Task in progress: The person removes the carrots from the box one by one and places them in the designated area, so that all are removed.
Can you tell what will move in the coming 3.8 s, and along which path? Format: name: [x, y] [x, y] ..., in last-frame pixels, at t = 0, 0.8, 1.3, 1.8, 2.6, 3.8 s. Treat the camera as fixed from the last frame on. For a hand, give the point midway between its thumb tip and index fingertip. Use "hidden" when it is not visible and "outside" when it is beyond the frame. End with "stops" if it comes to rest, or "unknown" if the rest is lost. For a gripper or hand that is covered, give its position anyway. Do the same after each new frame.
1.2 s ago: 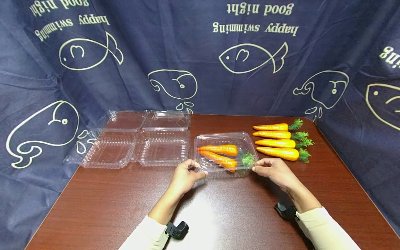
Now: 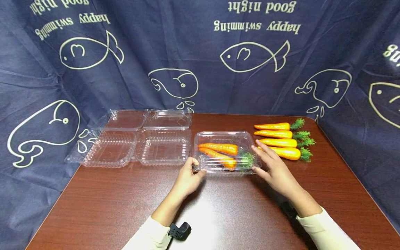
clear plastic clamshell box: [226, 152] [225, 152] [225, 152] [225, 153] [224, 143] [221, 148]
right hand: [256, 159] [254, 162] [256, 154] [258, 135] [253, 113] [244, 124]

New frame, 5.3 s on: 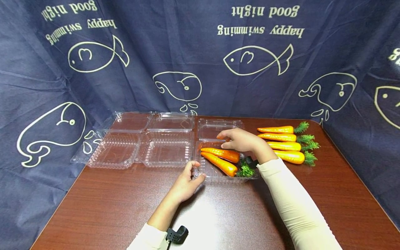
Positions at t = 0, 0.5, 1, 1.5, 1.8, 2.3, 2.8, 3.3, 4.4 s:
orange carrot with green top: [225, 154] [224, 155] [224, 154] [223, 155] [223, 155] [224, 152] [224, 148] [225, 143] [248, 138]
right hand: [223, 143] [222, 150] [222, 153] [221, 155] [222, 154] [223, 152] [224, 147] [227, 142] [249, 136]

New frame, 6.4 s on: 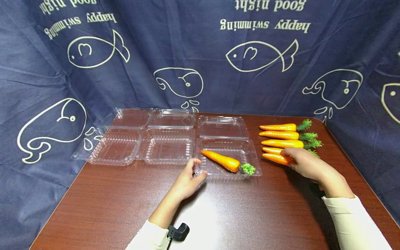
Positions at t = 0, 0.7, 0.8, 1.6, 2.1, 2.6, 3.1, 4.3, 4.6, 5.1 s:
orange carrot with green top: [283, 160] [285, 160] [286, 160] [285, 161] [293, 162] stops
right hand: [290, 161] [291, 161] [291, 161] [288, 158] [274, 153] [256, 150] [242, 149] [223, 155] stops

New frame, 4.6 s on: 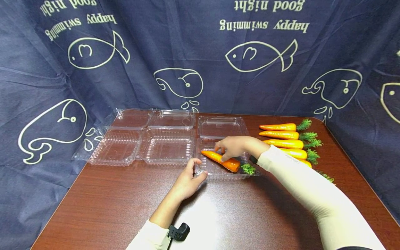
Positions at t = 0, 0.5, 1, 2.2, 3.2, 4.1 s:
orange carrot with green top: [224, 161] [225, 160] [225, 155] [259, 148] [292, 167] hidden
right hand: [221, 158] [222, 158] [223, 153] [258, 146] [290, 167] unknown

